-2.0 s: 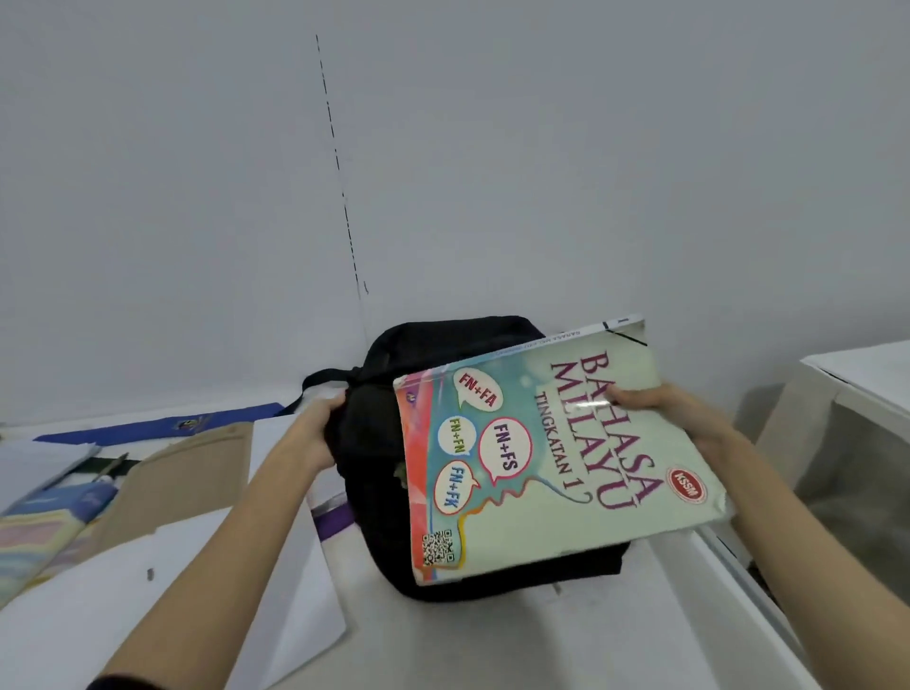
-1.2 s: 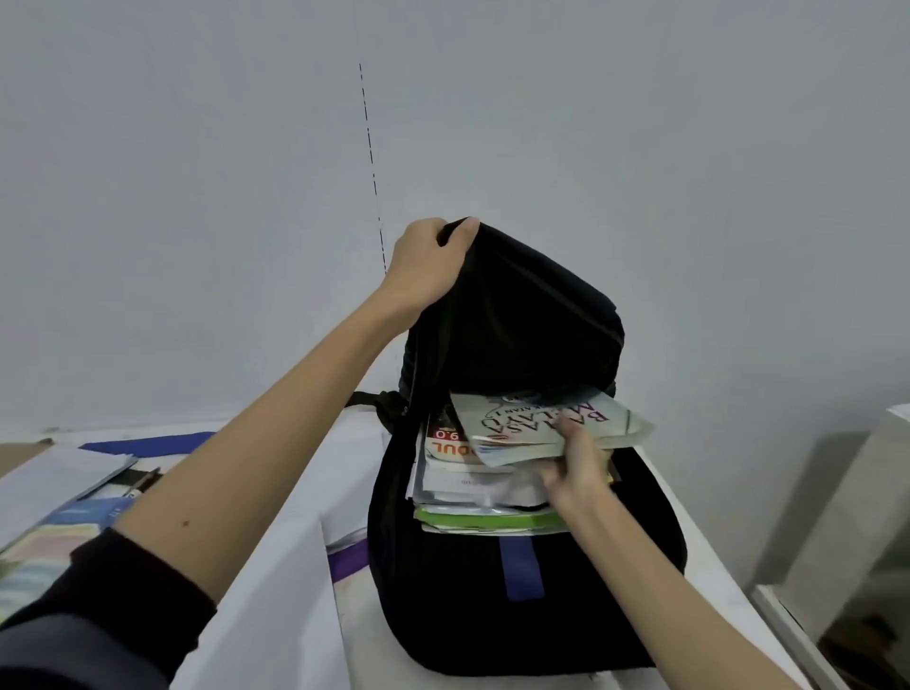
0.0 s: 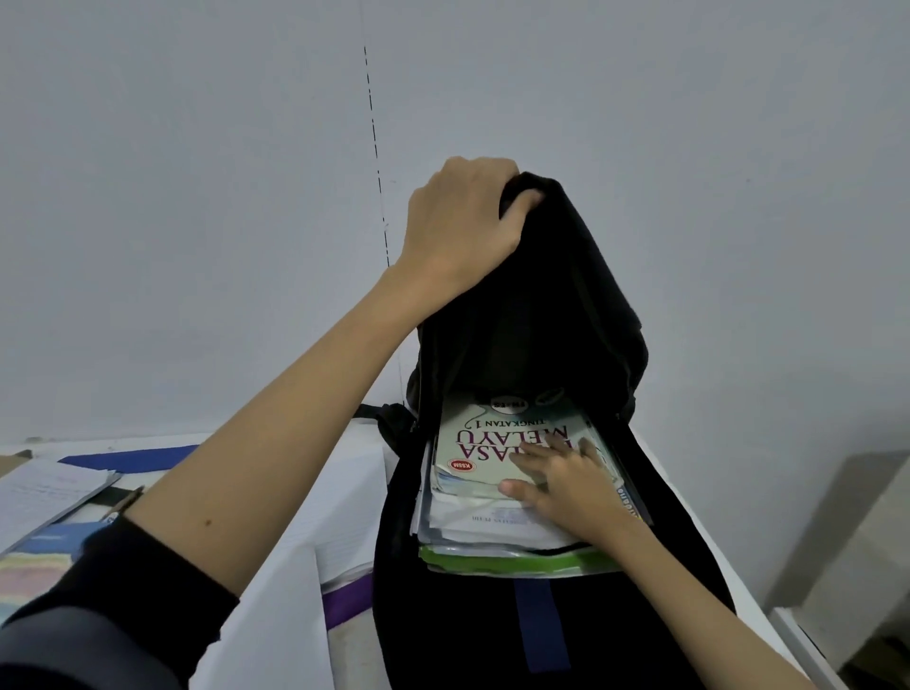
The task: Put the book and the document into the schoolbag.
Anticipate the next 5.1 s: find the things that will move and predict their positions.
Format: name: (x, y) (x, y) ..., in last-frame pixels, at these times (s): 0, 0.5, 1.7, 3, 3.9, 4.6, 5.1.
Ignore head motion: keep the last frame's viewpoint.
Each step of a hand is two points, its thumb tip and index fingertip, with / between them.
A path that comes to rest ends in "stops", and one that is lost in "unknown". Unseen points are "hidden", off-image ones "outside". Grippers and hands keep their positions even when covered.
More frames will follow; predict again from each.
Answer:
black backpack: (529, 373) (538, 394) (300, 415) (300, 415) (533, 524) (522, 411) (534, 390)
Bahasa Melayu textbook: (512, 427) (510, 445) hidden hidden hidden (430, 489) (430, 489)
brown exercise book: hidden hidden outside outside (666, 472) (617, 516) (553, 437)
left hand: (532, 173)/(495, 200) (530, 212)/(496, 241) outside (0, 459)/outside outside/(540, 592) (412, 343)/(422, 347) (503, 208)/(490, 252)
right hand: (495, 483)/(505, 447) (546, 463)/(553, 447) outside (15, 434)/(50, 381) (729, 490)/(736, 479) (673, 495)/(654, 482) (544, 432)/(538, 443)

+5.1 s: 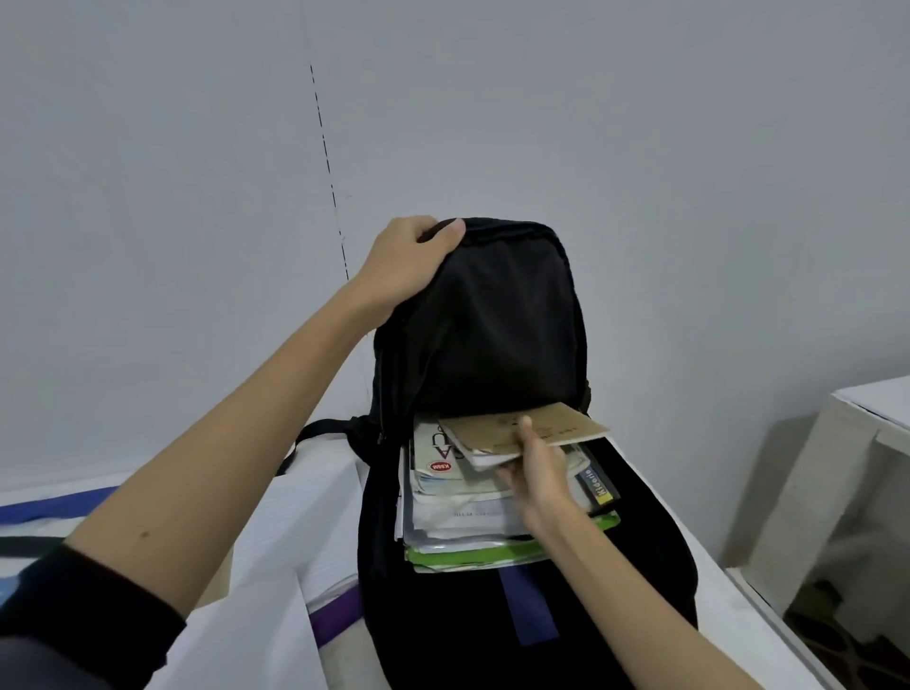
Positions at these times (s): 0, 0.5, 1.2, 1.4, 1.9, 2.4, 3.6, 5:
black backpack: (498, 387) (498, 392) (496, 393) (461, 417) (494, 470) (494, 470) (494, 470) (473, 500)
brown exercise book: (519, 430) (485, 443) (455, 438) hidden hidden hidden hidden hidden
brown exercise book: (270, 534) (270, 534) (270, 534) (270, 534) (191, 554) (97, 560) (188, 439) (534, 406)
left hand: (460, 217)/(450, 259) (463, 221)/(446, 256) (453, 237)/(438, 274) (409, 307)/(408, 346) (122, 572)/(102, 570) (82, 521)/(90, 517) (204, 424)/(217, 412) (437, 505)/(385, 445)
right hand: (511, 426)/(506, 437) (483, 473)/(481, 450) (487, 432)/(488, 438) (474, 391)/(470, 395) (252, 521)/(263, 515) (175, 529)/(207, 550) (296, 439)/(311, 439) (595, 402)/(593, 388)

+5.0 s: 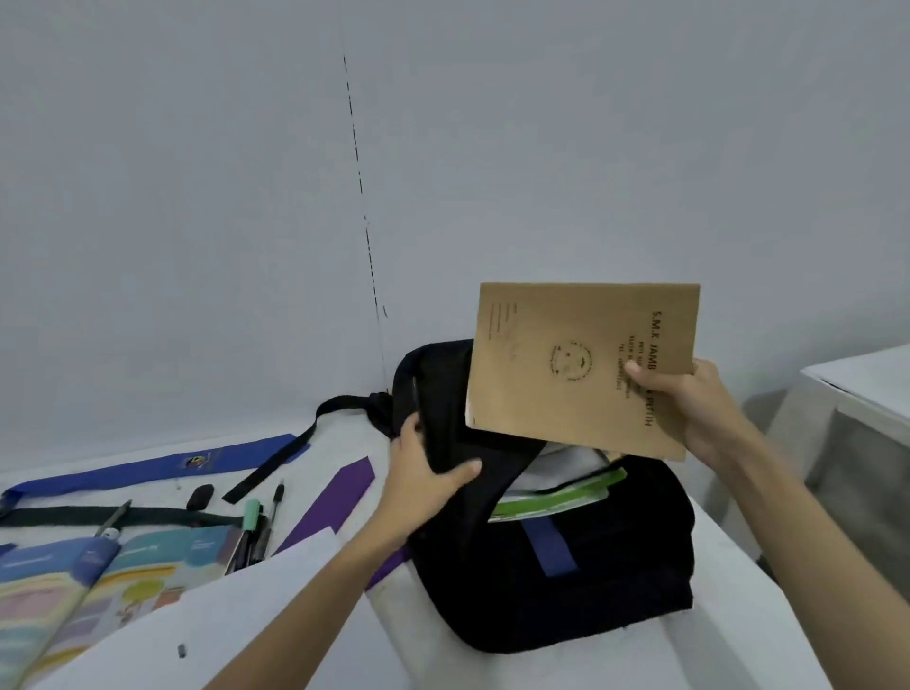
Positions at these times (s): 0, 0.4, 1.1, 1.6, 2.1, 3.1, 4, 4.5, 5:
black backpack: (498, 462) (447, 459) (524, 354) (520, 362) (523, 354) (519, 444) stops
brown exercise book: (583, 367) (587, 411) (544, 396) (495, 411) (491, 396) hidden hidden hidden hidden
white Buku Latihan exercise book: (199, 640) (199, 640) (199, 640) (199, 640) (199, 640) outside (326, 688) (356, 674) (286, 532)
left hand: (482, 460)/(427, 411) (431, 400)/(434, 407) (528, 226)/(513, 246) (523, 226)/(509, 246) (521, 209)/(508, 228) (157, 606)/(151, 592) (283, 537)/(263, 586) (270, 591)/(259, 567) (220, 458)/(221, 452)
right hand: (620, 368)/(619, 356) (640, 404)/(626, 392) (562, 401)/(549, 390) (498, 439)/(493, 414) (488, 407)/(488, 404) (290, 545)/(295, 553) (260, 547)/(278, 567) (335, 575)/(369, 538) (331, 450)/(332, 439)

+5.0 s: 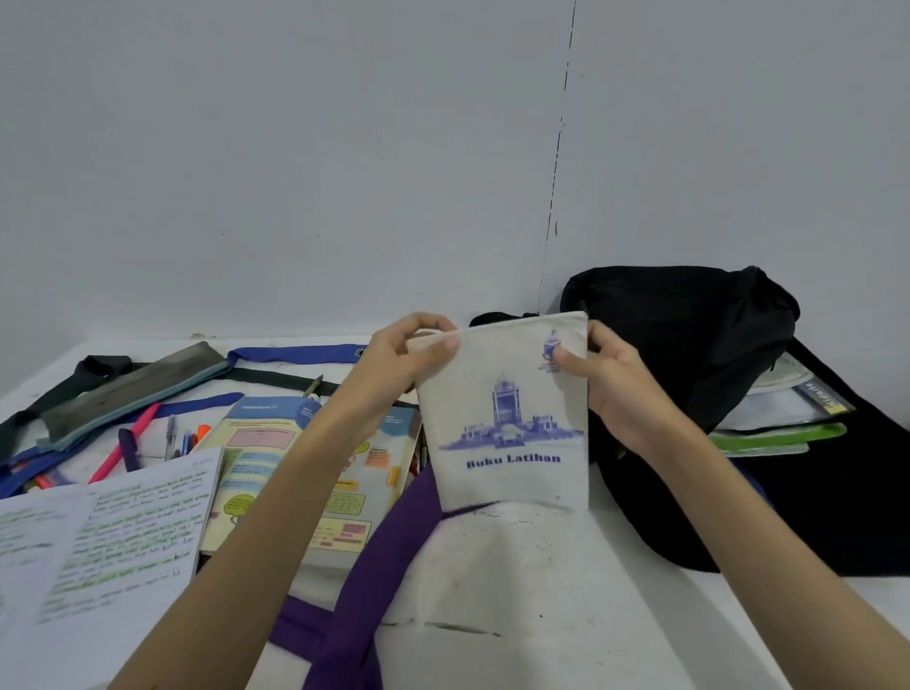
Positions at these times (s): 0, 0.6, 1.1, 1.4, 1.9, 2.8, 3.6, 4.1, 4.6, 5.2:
black backpack: (704, 384) (704, 384) (704, 384) (704, 384) (665, 316) (713, 272) (706, 276) (706, 275) (704, 280) (706, 331)
white Buku Latihan exercise book: (505, 415) (544, 425) (757, 390) (862, 386) (837, 412) (739, 330) (673, 325) (669, 325) (676, 325) hidden
left hand: (459, 337)/(459, 333) (511, 427)/(499, 427) (656, 355)/(627, 300) (711, 418)/(645, 369) (666, 260)/(665, 286) (840, 74)/(781, 98) (839, 63)/(783, 88) (835, 65)/(786, 92) (825, 85)/(776, 113) (649, 307)/(633, 321)
right hand: (549, 348)/(547, 339) (579, 382)/(604, 370) (826, 355)/(819, 348) outside outside/(857, 368) (739, 347)/(743, 399) (678, 350)/(666, 330) (704, 336)/(697, 339) (661, 371)/(659, 362) (686, 278)/(682, 279)

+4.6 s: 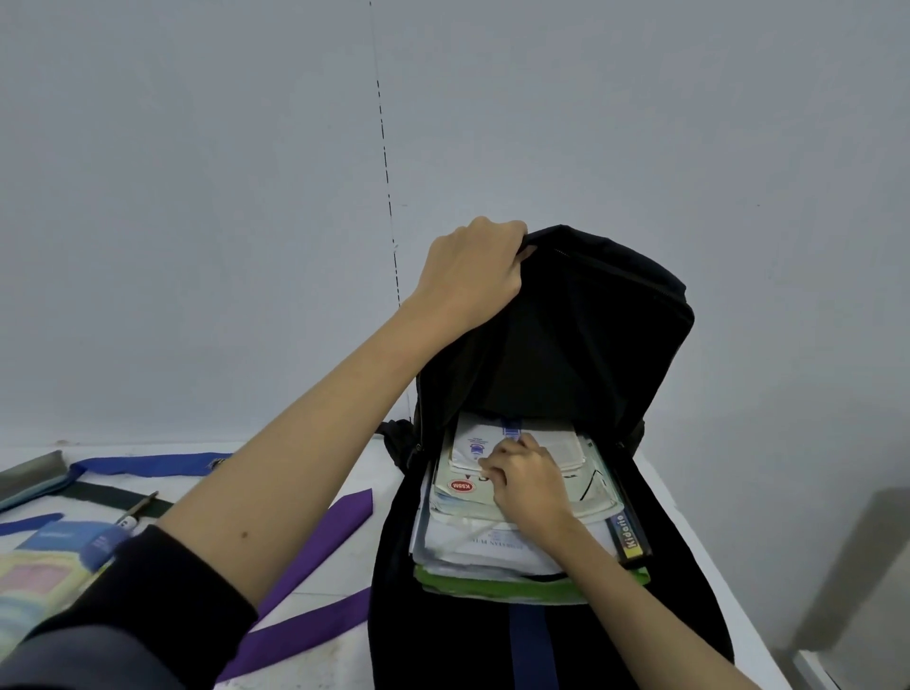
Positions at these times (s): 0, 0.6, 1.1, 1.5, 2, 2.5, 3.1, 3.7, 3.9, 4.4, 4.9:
black backpack: (547, 391) (565, 443) (460, 461) (460, 461) (460, 461) (460, 461) (460, 461) (460, 461) (460, 461) (460, 461) (486, 455)
brown exercise book: outside outside outside outside outside outside outside outside outside (498, 528) (619, 575)
left hand: (528, 231)/(504, 252) (411, 439)/(411, 451) outside outside outside outside outside/(21, 494) (19, 526)/(25, 524) (32, 494)/outside (404, 533)/(389, 462) (394, 437)/(398, 452)
right hand: (488, 496)/(479, 487) (419, 414)/(421, 414) outside outside outside outside (16, 527)/(22, 504) (37, 492)/(118, 458) (59, 532)/(80, 480) (576, 548)/(573, 528) (678, 552)/(653, 534)

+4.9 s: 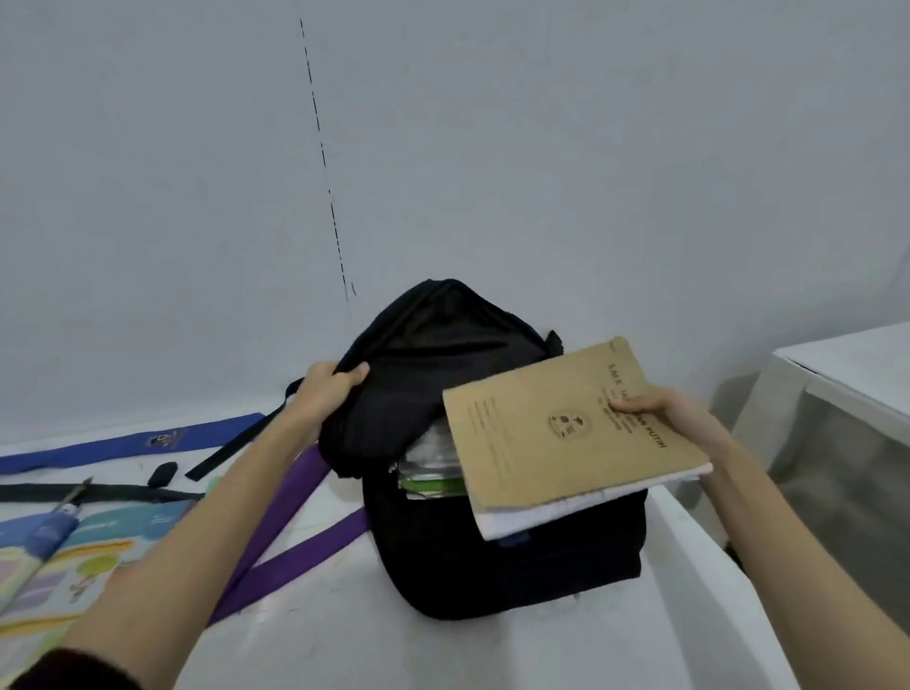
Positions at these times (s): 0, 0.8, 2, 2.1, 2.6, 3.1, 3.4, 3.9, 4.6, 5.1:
black backpack: (434, 391) (483, 333) (489, 333) (488, 338) (477, 417) stops
brown exercise book: (569, 434) (473, 369) (463, 358) (464, 361) hidden hidden hidden hidden hidden hidden
Matematik book: (57, 569) (57, 569) (57, 569) (57, 569) (57, 569) (57, 569) (31, 629) (67, 624) (99, 610) (137, 477)
left hand: (367, 368)/(373, 380) (459, 175)/(450, 183) (453, 177)/(446, 182) (446, 185)/(442, 192) (355, 413)/(349, 424) outside outside (51, 510)/(89, 516) (59, 582)/(56, 524) (32, 494)/(45, 466)
right hand: (607, 408)/(588, 404) (460, 395)/(469, 433) (440, 382)/(440, 388) (440, 380)/(442, 389) (364, 352)/(370, 365) (87, 555)/(87, 545) (76, 548)/(82, 560) (88, 455)/(98, 512) (114, 532)/(119, 534) (105, 391)/(132, 407)

